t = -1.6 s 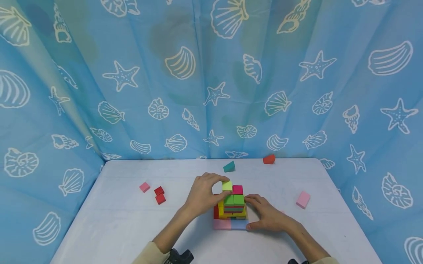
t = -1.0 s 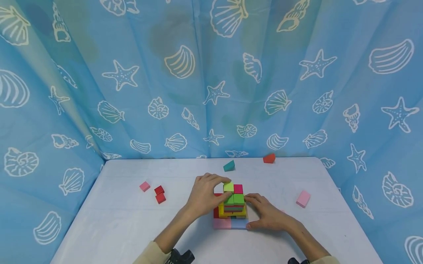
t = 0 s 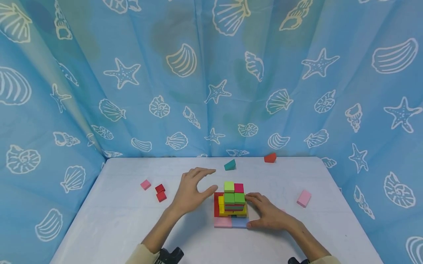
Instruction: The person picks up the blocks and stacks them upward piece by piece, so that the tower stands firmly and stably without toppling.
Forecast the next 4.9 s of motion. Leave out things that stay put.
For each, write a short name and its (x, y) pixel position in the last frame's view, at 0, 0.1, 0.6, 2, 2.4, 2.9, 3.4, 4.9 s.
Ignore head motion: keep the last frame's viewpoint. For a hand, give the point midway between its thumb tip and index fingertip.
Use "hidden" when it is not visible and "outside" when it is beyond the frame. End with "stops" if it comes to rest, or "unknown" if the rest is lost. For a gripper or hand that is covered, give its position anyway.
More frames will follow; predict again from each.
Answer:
pink cube: (145, 185) (145, 185) hidden (207, 172) (243, 183) (240, 186) stops
left hand: (219, 177) (209, 175) (165, 178) (210, 171) (245, 181) (244, 184) (242, 184) (216, 175)

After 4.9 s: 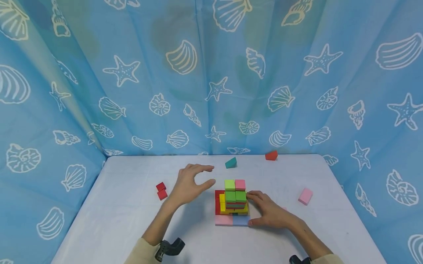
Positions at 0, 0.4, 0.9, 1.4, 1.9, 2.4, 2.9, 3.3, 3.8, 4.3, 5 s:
red cube: (161, 187) (161, 187) (161, 188) (161, 186) (188, 180) (221, 199) (227, 197) (230, 196) stops
left hand: (217, 173) (173, 176) (167, 187) (167, 184) (192, 180) (224, 198) (230, 197) (232, 196) (235, 196) (233, 195) (174, 190)

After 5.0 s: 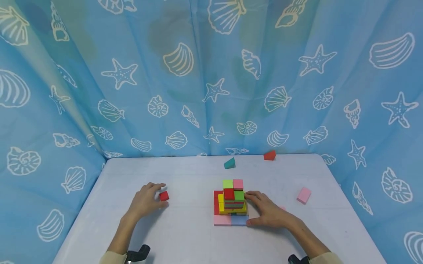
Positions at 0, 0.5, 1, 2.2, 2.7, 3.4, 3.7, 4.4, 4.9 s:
red cube: (164, 196) (165, 192) (195, 181) (241, 195) stops
left hand: (173, 191) (170, 191) (198, 181) (243, 193) (242, 194) (238, 184) (238, 182) (241, 182) (242, 181)

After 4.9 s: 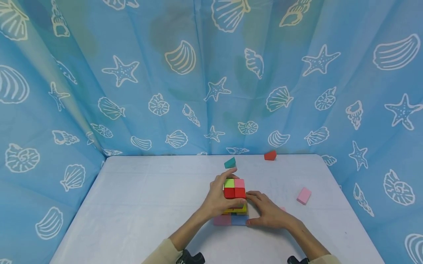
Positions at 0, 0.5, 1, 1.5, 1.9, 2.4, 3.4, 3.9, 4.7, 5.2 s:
flat pink rectangular block: (283, 208) (283, 208) (283, 208) (283, 208) (283, 208) (283, 208) (273, 199) (249, 179) (235, 181) (234, 181)
left hand: (242, 182) (243, 182) (242, 183) (222, 196) (221, 204) stops
right hand: (246, 206) (246, 207) (246, 206) (246, 206) (246, 206) (266, 202) (271, 196) (248, 178) (235, 181) (236, 180)

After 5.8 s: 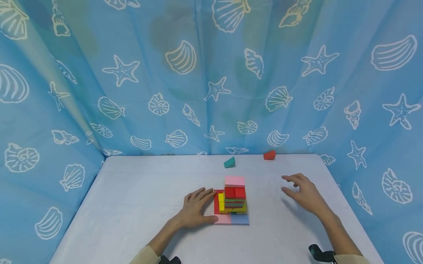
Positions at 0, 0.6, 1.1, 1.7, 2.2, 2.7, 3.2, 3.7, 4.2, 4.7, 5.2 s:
flat pink rectangular block: (303, 194) (303, 193) (299, 191) (276, 175) (247, 188) (241, 192) (238, 192) stops
right hand: (282, 181) (297, 189) (297, 187) (277, 176) (250, 189) (243, 196) (241, 196) (239, 194) (238, 194) (242, 184) (244, 166)

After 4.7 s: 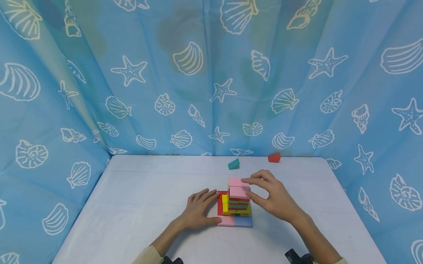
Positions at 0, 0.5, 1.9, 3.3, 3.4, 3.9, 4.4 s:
teal triangular block: (234, 164) (234, 164) (235, 166) (239, 179) stops
right hand: (246, 186) (249, 167) (241, 164) (237, 178) (237, 179) (237, 180) (256, 166)

